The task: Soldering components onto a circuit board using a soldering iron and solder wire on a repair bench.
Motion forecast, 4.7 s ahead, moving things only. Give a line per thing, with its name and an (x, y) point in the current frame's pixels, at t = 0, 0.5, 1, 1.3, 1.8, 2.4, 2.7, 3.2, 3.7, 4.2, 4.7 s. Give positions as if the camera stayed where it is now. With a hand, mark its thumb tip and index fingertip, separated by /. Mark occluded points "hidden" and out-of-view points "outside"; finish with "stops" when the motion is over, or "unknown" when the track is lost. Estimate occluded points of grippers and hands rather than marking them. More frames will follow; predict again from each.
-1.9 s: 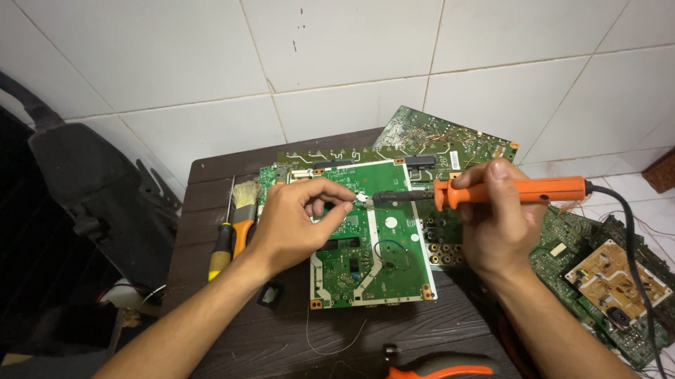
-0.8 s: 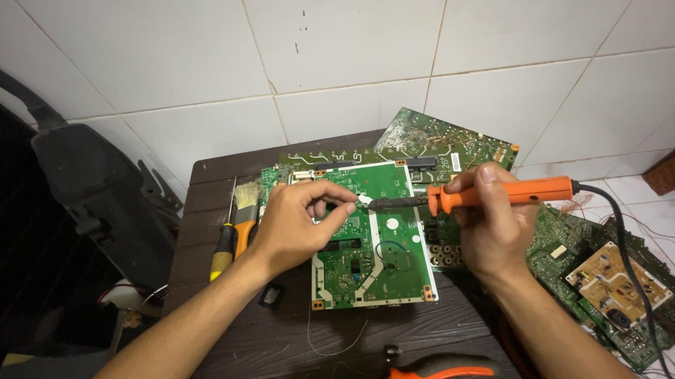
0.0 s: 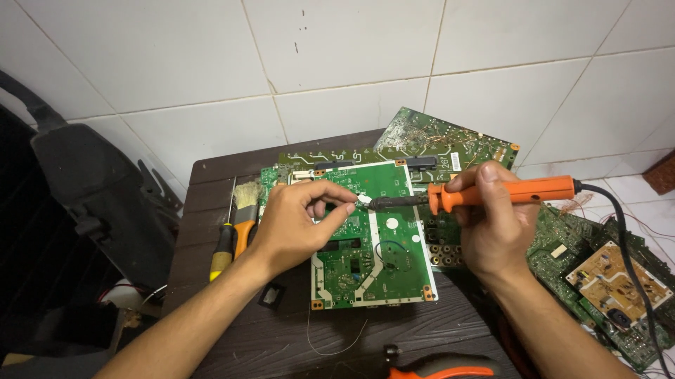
right hand: (490, 169)/(457, 189) (487, 169)/(457, 189) (487, 169)/(456, 189) (485, 166)/(457, 186) (496, 165)/(462, 184) stops

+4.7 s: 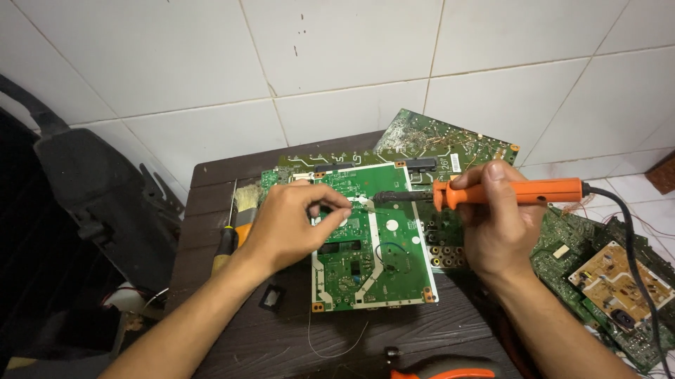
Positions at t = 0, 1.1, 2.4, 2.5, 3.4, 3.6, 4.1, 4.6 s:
tiny dark electronic component: (350, 208) (356, 222) (352, 202) stops
left hand: (340, 213)/(349, 208) (350, 224)/(356, 218) (341, 209)/(350, 199) (341, 209)/(349, 200) (341, 207)/(350, 196) (342, 206)/(350, 195) stops
right hand: (498, 167)/(463, 186) (493, 168)/(461, 188) (489, 169)/(457, 189) (487, 168)/(457, 189) stops

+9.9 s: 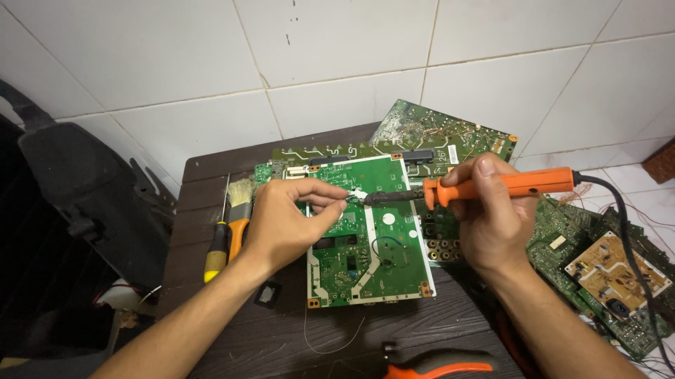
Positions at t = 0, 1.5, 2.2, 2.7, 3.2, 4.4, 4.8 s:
orange soldering iron: (464, 191) (467, 190) (466, 189) (496, 168) (506, 167) (485, 175) (485, 175)
left hand: (337, 204)/(347, 197) (340, 206)/(349, 194) (340, 210)/(350, 195) (319, 180)/(310, 132) (318, 178)/(327, 164) (397, 350)/(391, 339) (368, 271)/(381, 254)
right hand: (486, 162)/(454, 183) (489, 162)/(455, 182) (489, 160)/(455, 180) (523, 144)/(489, 162) (537, 141)/(503, 161) (516, 152)/(484, 164) (515, 150)/(480, 169)

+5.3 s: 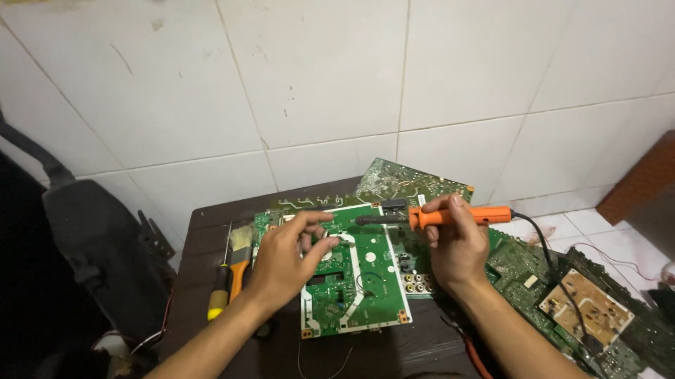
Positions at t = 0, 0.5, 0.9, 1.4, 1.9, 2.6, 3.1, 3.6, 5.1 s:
orange soldering iron: (435, 218) (433, 218) (428, 222) (422, 227) (416, 231) (413, 231) (411, 232) (412, 232) (435, 223)
left hand: (333, 244)/(331, 222) (320, 243)/(327, 227) (320, 248)/(325, 237) (322, 251)/(325, 240) (320, 252)/(326, 240) (319, 253)/(325, 242) (318, 253)/(324, 242) (319, 252)/(324, 241) (378, 353)/(369, 356)
right hand: (458, 198)/(426, 207) (455, 198)/(426, 207) (451, 202)/(420, 212) (441, 205)/(414, 217) (431, 212)/(408, 223) (427, 213)/(403, 226) (426, 213)/(402, 226) (425, 214)/(401, 226) (455, 206)/(433, 216)

